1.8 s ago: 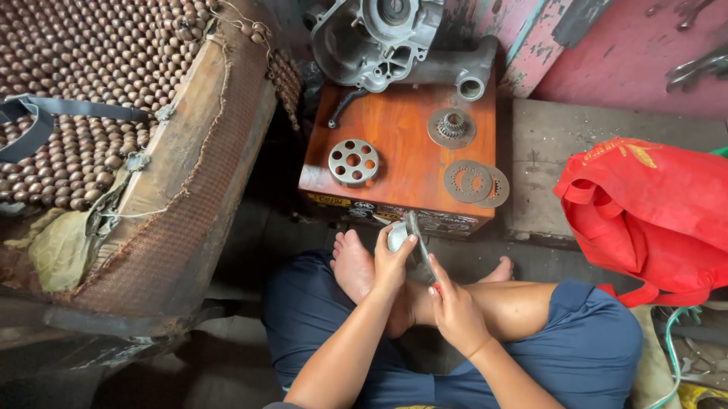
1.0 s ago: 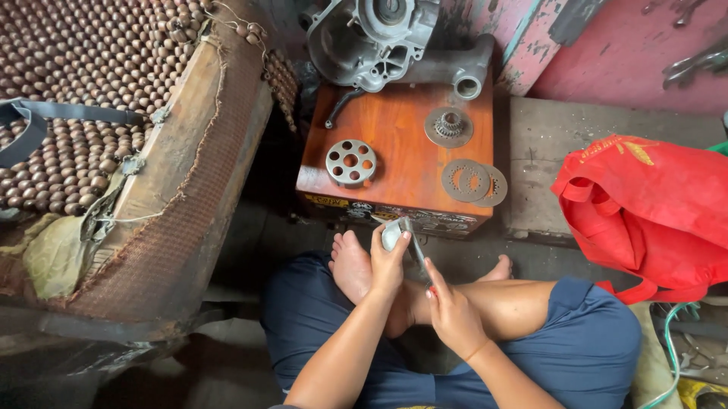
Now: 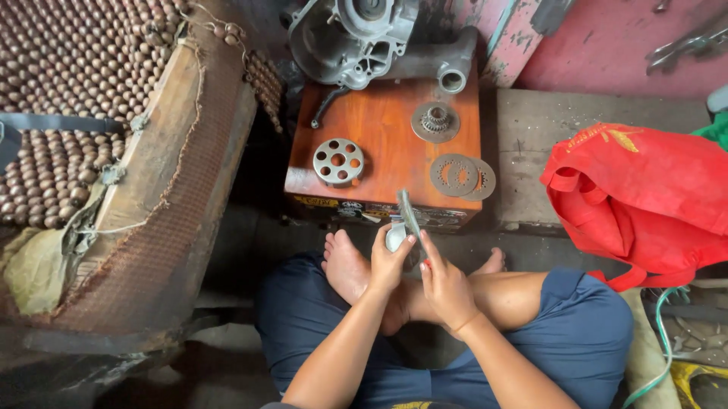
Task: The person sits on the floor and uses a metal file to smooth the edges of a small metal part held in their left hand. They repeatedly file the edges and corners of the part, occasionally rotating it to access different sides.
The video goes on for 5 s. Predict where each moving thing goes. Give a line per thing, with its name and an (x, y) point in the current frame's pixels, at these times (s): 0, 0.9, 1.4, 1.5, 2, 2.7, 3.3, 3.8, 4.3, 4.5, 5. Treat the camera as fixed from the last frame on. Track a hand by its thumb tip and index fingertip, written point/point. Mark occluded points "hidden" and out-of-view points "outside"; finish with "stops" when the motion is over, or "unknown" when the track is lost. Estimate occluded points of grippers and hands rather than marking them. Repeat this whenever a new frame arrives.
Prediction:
wire brush with red handle: (415, 227) (418, 246) (418, 235) (419, 239) (416, 245) (417, 246) (417, 245) (418, 239) stops
left hand: (422, 239)/(403, 226) (407, 234)/(392, 222) (413, 241)/(399, 225) (412, 240)/(396, 223) (413, 233)/(395, 221) (412, 232)/(391, 223) (405, 234)/(387, 223) (411, 238)/(396, 222) (420, 235)/(399, 223) (418, 235)/(397, 222) (411, 241)/(398, 224)
right hand: (426, 265)/(422, 231) (429, 289)/(428, 253) (428, 279)/(427, 243) (430, 281)/(427, 245) (427, 285)/(423, 249) (430, 286)/(424, 250) (430, 288)/(426, 251) (428, 281)/(426, 245) stops

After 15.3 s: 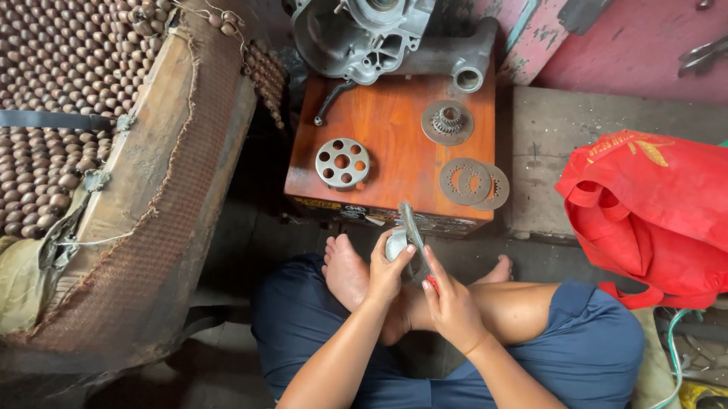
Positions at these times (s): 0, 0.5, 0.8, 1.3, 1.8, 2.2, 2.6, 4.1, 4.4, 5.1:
wire brush with red handle: (419, 242) (418, 248) (420, 241) (418, 249) (421, 258) (423, 255) (422, 248) (423, 252) stops
right hand: (427, 287)/(427, 250) (429, 293)/(425, 254) (428, 287)/(429, 249) (427, 293)/(426, 255) (432, 302)/(431, 264) (433, 298)/(432, 260) (432, 291)/(430, 255) (431, 299)/(432, 258) stops

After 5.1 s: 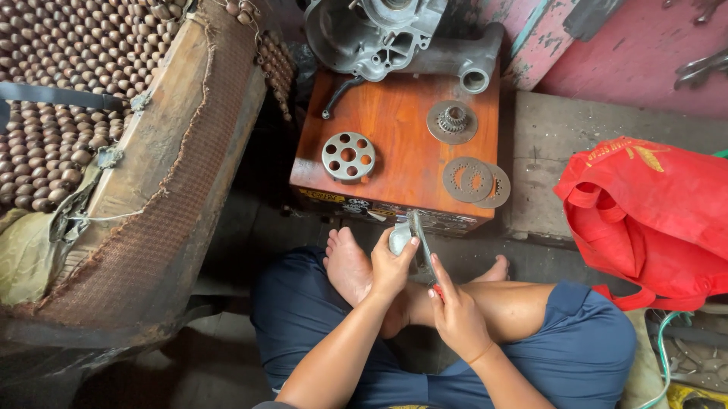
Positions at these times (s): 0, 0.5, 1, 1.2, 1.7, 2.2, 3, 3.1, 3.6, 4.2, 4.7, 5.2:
right hand: (434, 295)/(435, 256) (435, 298)/(436, 259) (431, 290)/(430, 251) (435, 301)/(433, 263) (432, 289)/(429, 252) (430, 280)/(430, 243) (439, 295)/(437, 257) (438, 286)/(437, 250) (436, 283)/(441, 249) (437, 290)/(436, 256) (440, 291)/(439, 256) (438, 284)/(442, 250)

